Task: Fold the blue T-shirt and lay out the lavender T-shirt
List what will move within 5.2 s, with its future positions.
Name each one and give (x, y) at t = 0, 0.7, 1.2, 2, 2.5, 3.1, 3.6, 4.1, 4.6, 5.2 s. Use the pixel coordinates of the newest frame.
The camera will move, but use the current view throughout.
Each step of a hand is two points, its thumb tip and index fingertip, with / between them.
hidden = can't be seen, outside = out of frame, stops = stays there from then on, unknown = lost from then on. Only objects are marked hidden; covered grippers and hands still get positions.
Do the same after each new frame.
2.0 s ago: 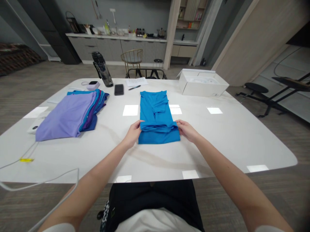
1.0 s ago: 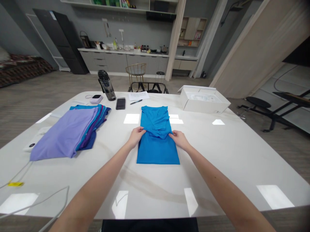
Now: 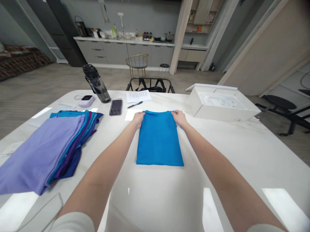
blue T-shirt: (159, 137) (158, 137) (158, 135) (159, 141) (161, 142) (217, 164) (288, 190) (307, 202) outside outside
left hand: (148, 110)/(146, 112) (157, 120)/(155, 115) (157, 136)/(158, 130) (143, 170)/(144, 157) (167, 160)/(164, 146) (222, 192)/(215, 169) outside/(289, 203) (258, 172)/(247, 156) (213, 157)/(213, 150) (61, 141)/(61, 134)
right hand: (173, 111)/(172, 115) (160, 119)/(161, 114) (161, 133)/(159, 126) (175, 166)/(178, 154) (179, 155)/(182, 158) (231, 174)/(232, 178) (307, 206)/(305, 210) outside (254, 183)/(250, 178) (131, 173)/(135, 172)

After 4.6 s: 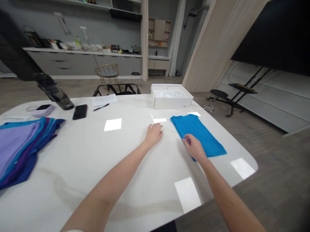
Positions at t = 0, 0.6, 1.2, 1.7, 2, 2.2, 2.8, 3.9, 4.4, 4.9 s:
lavender printed T-shirt: (12, 143) (12, 143) outside outside (50, 145) (99, 144) (116, 158) hidden (129, 164) (125, 159)
left hand: (161, 131)/(162, 127) (9, 145)/(8, 140) outside outside/(8, 139) (91, 140)/(94, 142) unknown
right hand: (184, 139)/(184, 138) (93, 157)/(98, 157) (60, 168)/(65, 167) (83, 158)/(87, 159) (114, 134)/(117, 134) (126, 131)/(126, 131) (126, 164)/(127, 159) (136, 136)/(138, 137) (123, 128)/(123, 128) (122, 127)/(125, 123)

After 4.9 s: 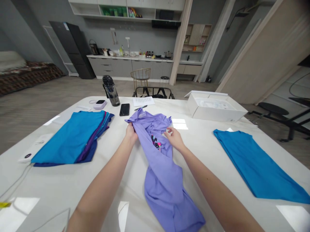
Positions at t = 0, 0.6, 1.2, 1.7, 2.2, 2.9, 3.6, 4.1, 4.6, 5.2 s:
lavender printed T-shirt: (161, 164) (160, 162) (162, 159) (162, 157) (163, 155) (164, 153) (164, 156) (155, 165) (156, 167) (161, 172)
left hand: (135, 120)/(139, 119) (141, 129)/(140, 124) (139, 129)/(132, 125) (145, 125)/(141, 121) (145, 122)/(143, 117) (162, 147)/(165, 140) (165, 172)/(167, 174) (120, 200)/(114, 209) (131, 216)/(125, 214) (145, 219)/(150, 195)
right hand: (165, 132)/(167, 129) (148, 127)/(152, 127) (205, 133)/(206, 132) (176, 125)/(178, 123) (176, 123)/(179, 119) (174, 145)/(174, 139) (183, 173)/(182, 168) (189, 183)/(188, 174) (188, 211)/(192, 205) (185, 219)/(183, 191)

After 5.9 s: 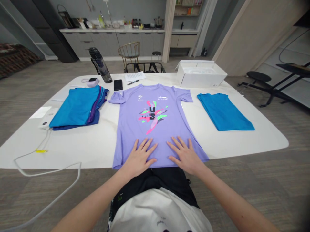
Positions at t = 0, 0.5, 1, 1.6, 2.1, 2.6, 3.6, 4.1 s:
lavender printed T-shirt: (154, 121) (153, 119) (153, 119) (153, 119) (152, 120) (154, 121) (155, 118) (157, 110)
left hand: (155, 158)/(158, 144) (156, 135)/(155, 125) (148, 115)/(145, 109) (130, 99)/(125, 97) (128, 97)/(124, 94) (152, 93)/(151, 89) (165, 87)/(165, 86) (166, 80)/(166, 81)
right hand: (170, 155)/(167, 142) (162, 135)/(162, 125) (165, 118)/(166, 110) (162, 100)/(164, 96) (161, 101)/(163, 96) (161, 101)/(164, 96) (187, 90)/(189, 91) (176, 74)/(178, 78)

